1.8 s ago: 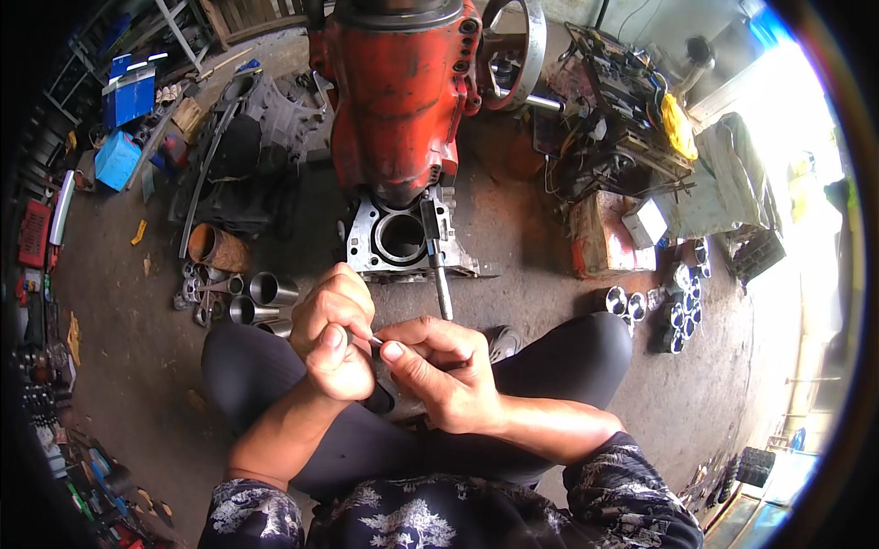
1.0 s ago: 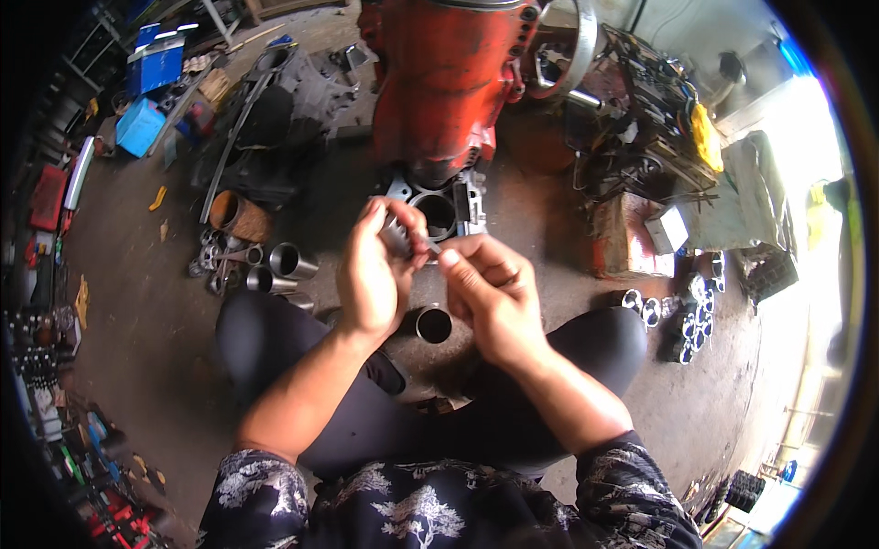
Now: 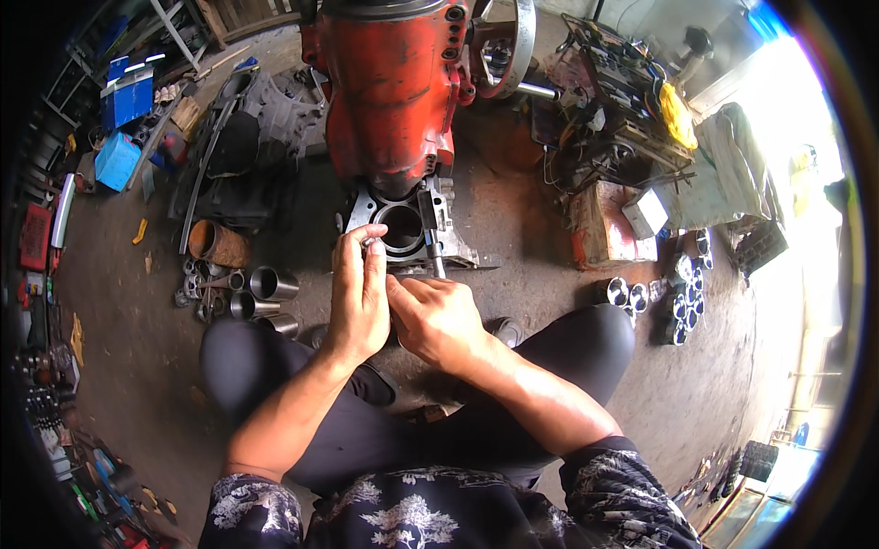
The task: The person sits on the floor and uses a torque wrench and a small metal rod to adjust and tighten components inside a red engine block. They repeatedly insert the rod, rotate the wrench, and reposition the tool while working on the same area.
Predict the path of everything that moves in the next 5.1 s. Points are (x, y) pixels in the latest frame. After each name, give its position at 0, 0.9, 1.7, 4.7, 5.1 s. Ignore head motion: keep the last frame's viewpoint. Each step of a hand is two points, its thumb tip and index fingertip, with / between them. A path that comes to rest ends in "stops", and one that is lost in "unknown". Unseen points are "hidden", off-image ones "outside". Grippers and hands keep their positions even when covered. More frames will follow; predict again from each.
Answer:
short steel cylindrical tool holder: (371, 244) (404, 236) (402, 251) (387, 233) (455, 275)
left hand: (374, 246)/(382, 233) (395, 236)/(405, 242) (399, 251)/(403, 246) (396, 247)/(387, 228) (463, 281)/(461, 268)
right hand: (397, 303)/(391, 290) (431, 230)/(438, 237) (417, 244)/(427, 249) unknown

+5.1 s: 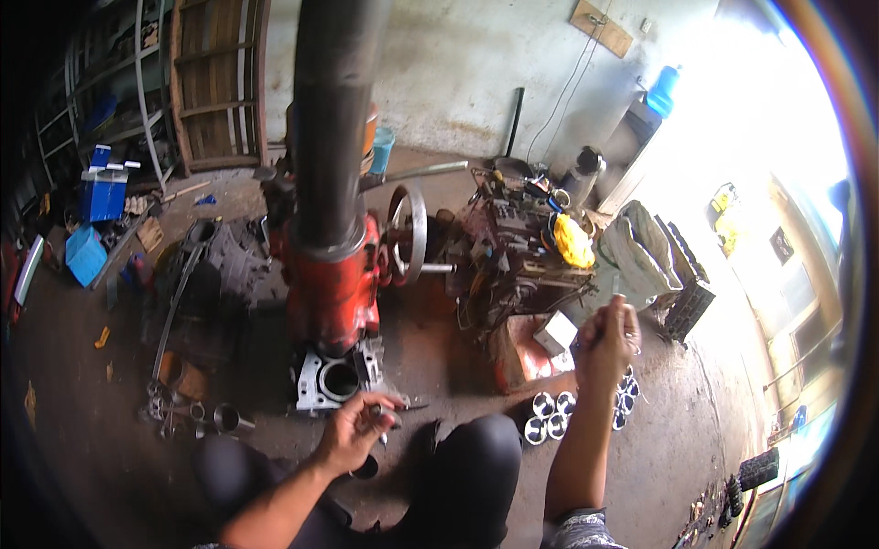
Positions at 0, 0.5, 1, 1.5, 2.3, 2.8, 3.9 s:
short steel cylindrical tool holder: (385, 414) (410, 412) (327, 458) (458, 419) (449, 425) (476, 404) (465, 418)
thin metal rod (hex key): (617, 285) (519, 236) (540, 328) hidden hidden hidden (521, 214)
olive green cloth cap: hidden (521, 200) (521, 200) (521, 200) (516, 152) (507, 230) (507, 230)
left hand: (390, 418)/(389, 409) (420, 417)/(419, 424) (378, 469)/(343, 472) (492, 411)/(464, 438) (487, 411)/(453, 444) (508, 389)/(480, 426) (494, 408)/(471, 438)
right hand: (625, 300)/(606, 312) (516, 238)/(502, 257) (518, 316)/(520, 345) (525, 216)/(522, 218) (529, 154)/(528, 159) (537, 226)/(535, 230) (508, 223)/(515, 219)

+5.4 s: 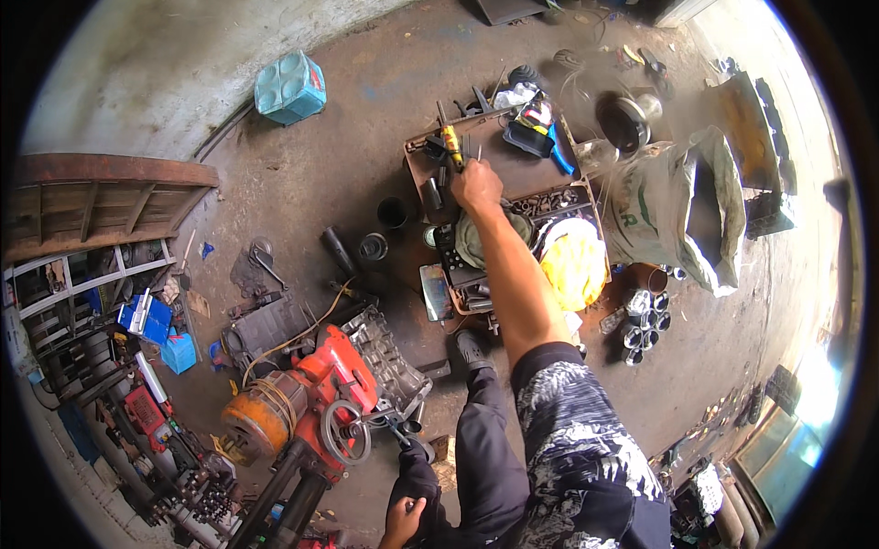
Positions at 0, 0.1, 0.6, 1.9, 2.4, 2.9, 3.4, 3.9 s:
short steel cylindrical tool holder: (409, 506) (410, 508) (411, 503) (437, 345) (455, 225) (390, 218) (436, 256) (493, 297)
thin metal rod (hex key): (479, 154) (498, 153) hidden (545, 343) (489, 425) (491, 427) (494, 427) (498, 430)
olive green cloth cap: (475, 240) (475, 240) (475, 240) (475, 240) (480, 206) (416, 190) (466, 213) (466, 215)
yellow-handled screwdriver: (453, 148) (472, 149) (488, 159) (595, 333) (512, 413) (516, 416) stops
left hand: (424, 500)/(417, 510) (423, 501)/(417, 510) (426, 499)/(418, 503) (452, 343)/(432, 348) (467, 223)/(462, 227) (415, 204)/(402, 216) (455, 251)/(445, 258) (503, 297)/(497, 291)
right hand: (455, 174)/(470, 174) (471, 175)/(483, 174) (484, 189)/(498, 195) (530, 353)/(527, 364) (478, 438)/(478, 446) (480, 436)/(481, 444) (483, 437)/(485, 444) (488, 440)/(490, 448)

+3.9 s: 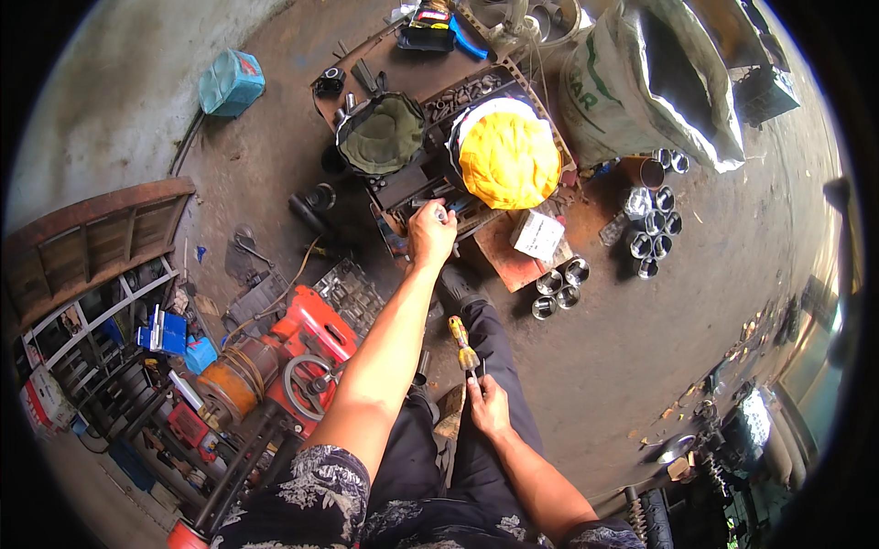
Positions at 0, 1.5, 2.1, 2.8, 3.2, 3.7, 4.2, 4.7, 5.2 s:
short steel cylindrical tool holder: (441, 214) (432, 187) (437, 187) (446, 181) (397, 196) (414, 258) (431, 313) (445, 359) (390, 432)
yellow-handled screwdriver: (464, 350) (467, 348) (467, 349) (469, 350) (472, 349) (512, 350) (514, 359) (502, 370) (454, 355)
left hand: (452, 213)/(444, 207) (443, 191)/(438, 195) (448, 193)/(441, 195) (448, 192)/(442, 187) (421, 208)/(406, 205) (488, 281)/(485, 276) (516, 276)/(509, 267) (466, 359)/(447, 363) (407, 432)/(392, 434)
right hand: (471, 381)/(478, 390) (470, 380)/(476, 390) (470, 381)/(475, 390) (473, 380)/(479, 389) (476, 379)/(480, 388) (504, 377)/(495, 389) (502, 389)/(493, 400) (493, 395)/(484, 405) (456, 374)/(455, 383)

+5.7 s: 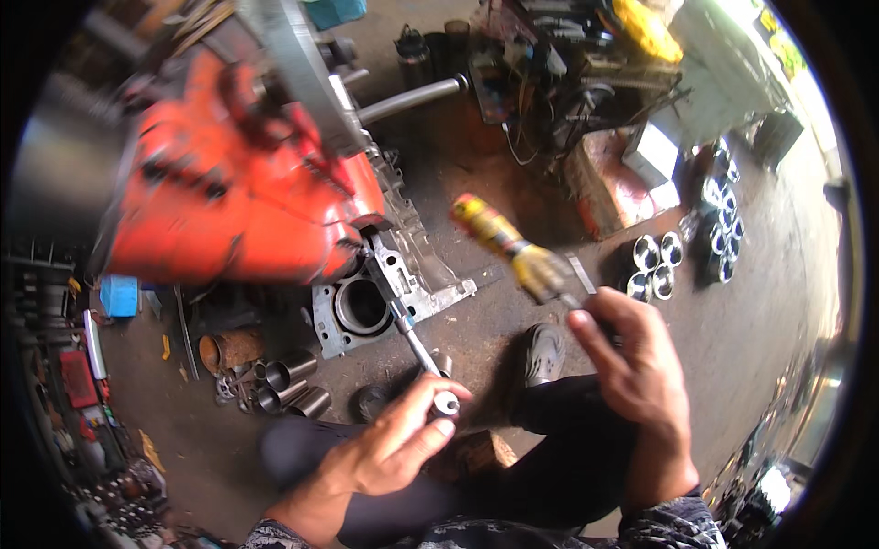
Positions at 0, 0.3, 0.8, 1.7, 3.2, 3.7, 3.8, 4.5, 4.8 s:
short steel cylindrical tool holder: (445, 405) (354, 434) (273, 490) hidden (332, 308) (359, 316) (363, 325) (330, 314) (334, 312)
thin metal rod (hex key): (581, 273) (439, 402) hidden hidden hidden (433, 325) (426, 330) hidden hidden
micrometer-style steel torque wrench: (398, 310) (398, 310) (398, 310) (398, 310) (398, 282) (389, 343) (390, 348) (384, 343) (381, 352)
yellow-handled screwdriver: (525, 258) (403, 401) (295, 470) (285, 402) hidden hidden hidden hidden hidden
left hand: (449, 423)/(464, 397) (372, 451)/(361, 423) (299, 481)/(270, 471) (297, 408)/(286, 411) (342, 311)/(344, 298) (351, 337)/(365, 311) (357, 347)/(367, 319) (330, 333)/(329, 307) (346, 327)/(335, 309)
right hand: (575, 318)/(596, 336) (445, 416)/(471, 400) (365, 495)/(362, 459) (620, 338)/(633, 345) (397, 307)/(427, 305) (401, 374)/(415, 362) (396, 374)/(406, 363) (361, 365)/(379, 367) (359, 369)/(382, 372)

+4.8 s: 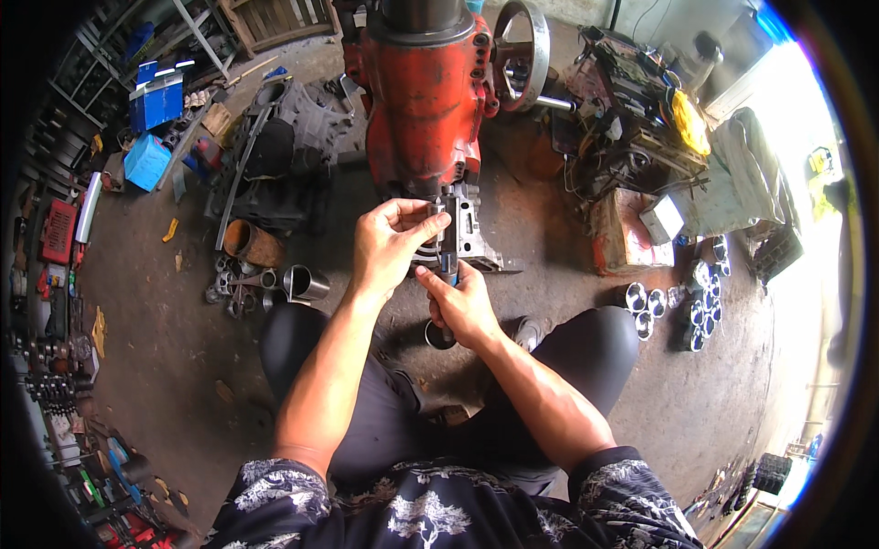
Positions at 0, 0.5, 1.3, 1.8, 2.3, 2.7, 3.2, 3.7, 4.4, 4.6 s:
short steel cylindrical tool holder: (435, 207) (438, 215) (434, 214) (377, 183) (352, 183) (338, 181) (341, 179) stops
thin metal rod (hex key): hidden hidden hidden (420, 279) (407, 288) (418, 275) (413, 274) (415, 273) (428, 259) (435, 258)
micrometer-style steel torque wrench: (448, 258) (448, 258) (441, 275) (394, 248) (374, 246) (363, 241) (368, 239) stops
left hand: (444, 218)/(432, 208) (449, 222)/(432, 210) (434, 219)/(451, 201) (348, 184)/(398, 160) (318, 184)/(377, 149) (301, 185)/(360, 144) (307, 184)/(365, 142) stops
right hand: (419, 268)/(434, 281) (416, 269)/(429, 279) (407, 294)/(419, 303) (405, 326)/(404, 335) (385, 334)/(387, 333) (397, 319)/(400, 325) (392, 321)/(397, 328) (392, 327)/(398, 327) (401, 317)/(412, 319) (411, 303)/(415, 312)

